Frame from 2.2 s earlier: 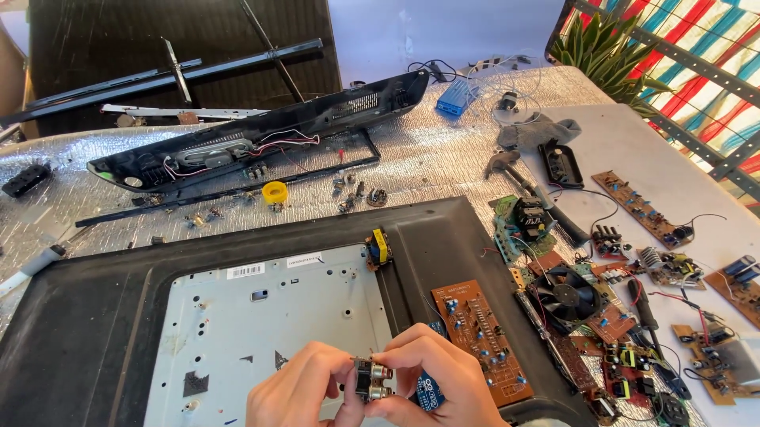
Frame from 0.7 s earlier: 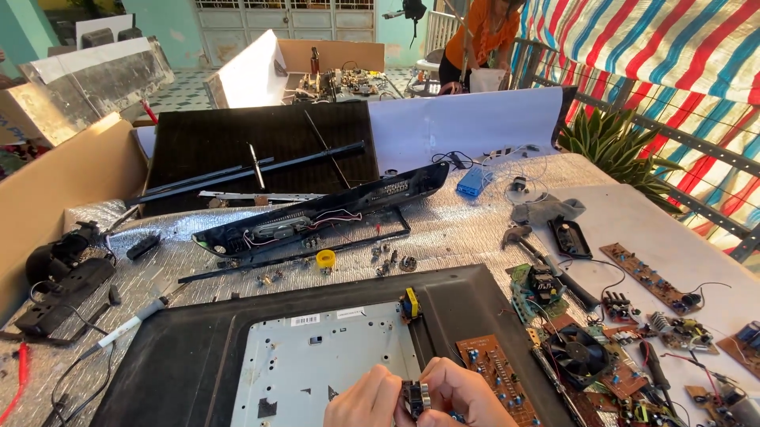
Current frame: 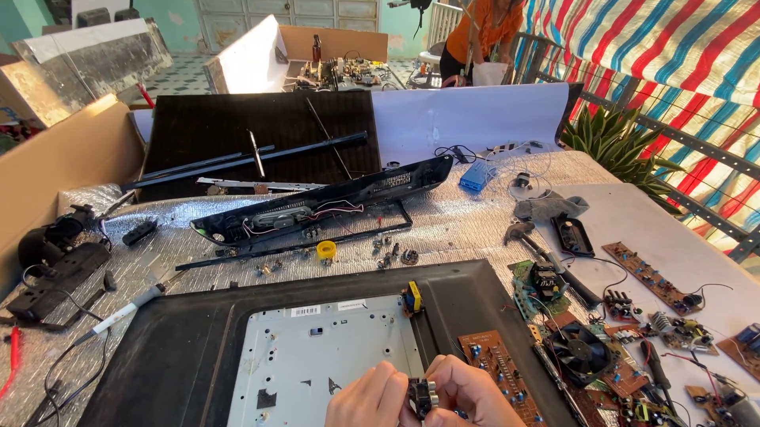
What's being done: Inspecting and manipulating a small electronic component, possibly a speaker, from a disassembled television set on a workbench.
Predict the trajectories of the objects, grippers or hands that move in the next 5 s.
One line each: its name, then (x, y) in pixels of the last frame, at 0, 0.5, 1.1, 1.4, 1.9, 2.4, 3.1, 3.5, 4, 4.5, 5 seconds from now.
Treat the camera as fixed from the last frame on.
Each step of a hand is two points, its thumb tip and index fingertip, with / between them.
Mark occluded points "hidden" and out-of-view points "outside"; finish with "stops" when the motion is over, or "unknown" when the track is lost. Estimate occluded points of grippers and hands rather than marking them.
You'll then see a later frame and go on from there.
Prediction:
small black RCA jack connector block: (422, 396) (427, 393) (451, 364) (450, 366) (448, 370) (457, 369) (434, 385) (426, 390) stops
left hand: (400, 399)/(399, 406) (393, 403)/(398, 407) (378, 398)/outside (344, 387)/(341, 424) outside (382, 403)/(359, 388) (417, 381)/(417, 378) (411, 383)/(411, 388) (410, 386)/(409, 397) (404, 382)/(404, 390) (404, 381)/(404, 388)
right hand: (429, 403)/(432, 398) (432, 398)/(439, 397) (462, 371)/(452, 365) (458, 375)/(449, 368) (461, 383)/(456, 379) (471, 383)/(459, 368) (439, 398)/(432, 378) (429, 408)/(422, 380) (426, 410)/(420, 379) (421, 406)/(415, 376) (426, 404)/(419, 376)

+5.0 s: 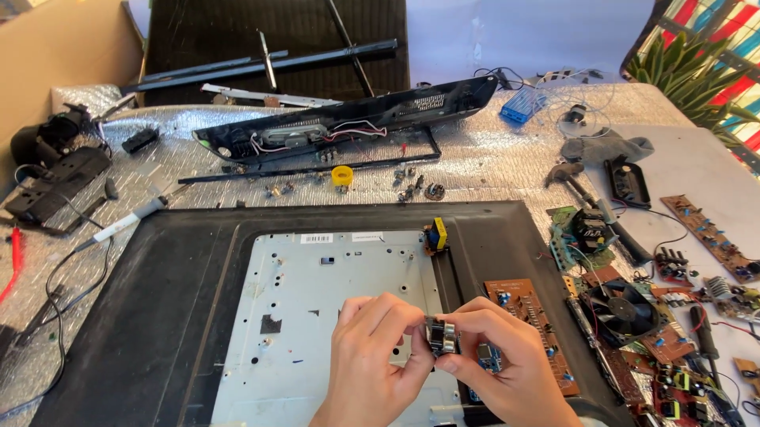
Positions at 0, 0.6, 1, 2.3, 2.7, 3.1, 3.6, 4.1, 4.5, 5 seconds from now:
small black RCA jack connector block: (442, 337) (448, 333) (448, 332) (436, 341) (437, 344) (438, 340) (442, 340) (456, 331) (456, 337) (453, 339)
left hand: (422, 328)/(421, 335) (420, 336)/(419, 348) (431, 324)/(428, 332) (417, 332)/(416, 338) (416, 339)/(413, 347) (410, 340)/(408, 347) (414, 338)/(411, 350) (436, 338)/(430, 340) (435, 332)/(431, 342) (431, 333)/(422, 341)
right hand: (445, 354)/(438, 323) (470, 337)/(446, 328) (456, 347)/(442, 323) (438, 359)/(439, 330) (445, 362)/(442, 337) (450, 354)/(440, 338) (459, 348)/(440, 342) (475, 342)/(449, 330) (470, 353)/(449, 332) (463, 359)/(450, 334)

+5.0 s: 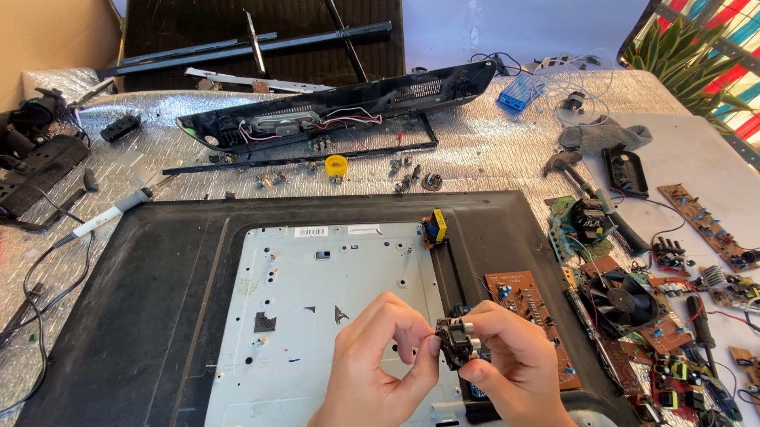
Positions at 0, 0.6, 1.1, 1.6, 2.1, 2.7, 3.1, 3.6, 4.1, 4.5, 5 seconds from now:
small black RCA jack connector block: (457, 342) (456, 343) (506, 311) (491, 322) (462, 345) (448, 348) (460, 339) (459, 348) (458, 355) stops
left hand: (435, 336)/(426, 345) (433, 346)/(431, 349) (400, 357)/(390, 381) (275, 347)/(279, 356) (436, 332)/(438, 338) (421, 331)/(426, 341) (431, 345)/(435, 354) (438, 327)/(438, 336) (429, 327)/(429, 347) (430, 333)/(427, 350) (438, 327)/(441, 340)
right hand: (469, 363)/(453, 334) (476, 356)/(454, 339) (534, 314)/(496, 304) (519, 329)/(485, 306) (468, 364)/(456, 330) (450, 367)/(450, 330) (465, 362)/(462, 334) (467, 366)/(454, 331) (462, 377)/(451, 336) stops

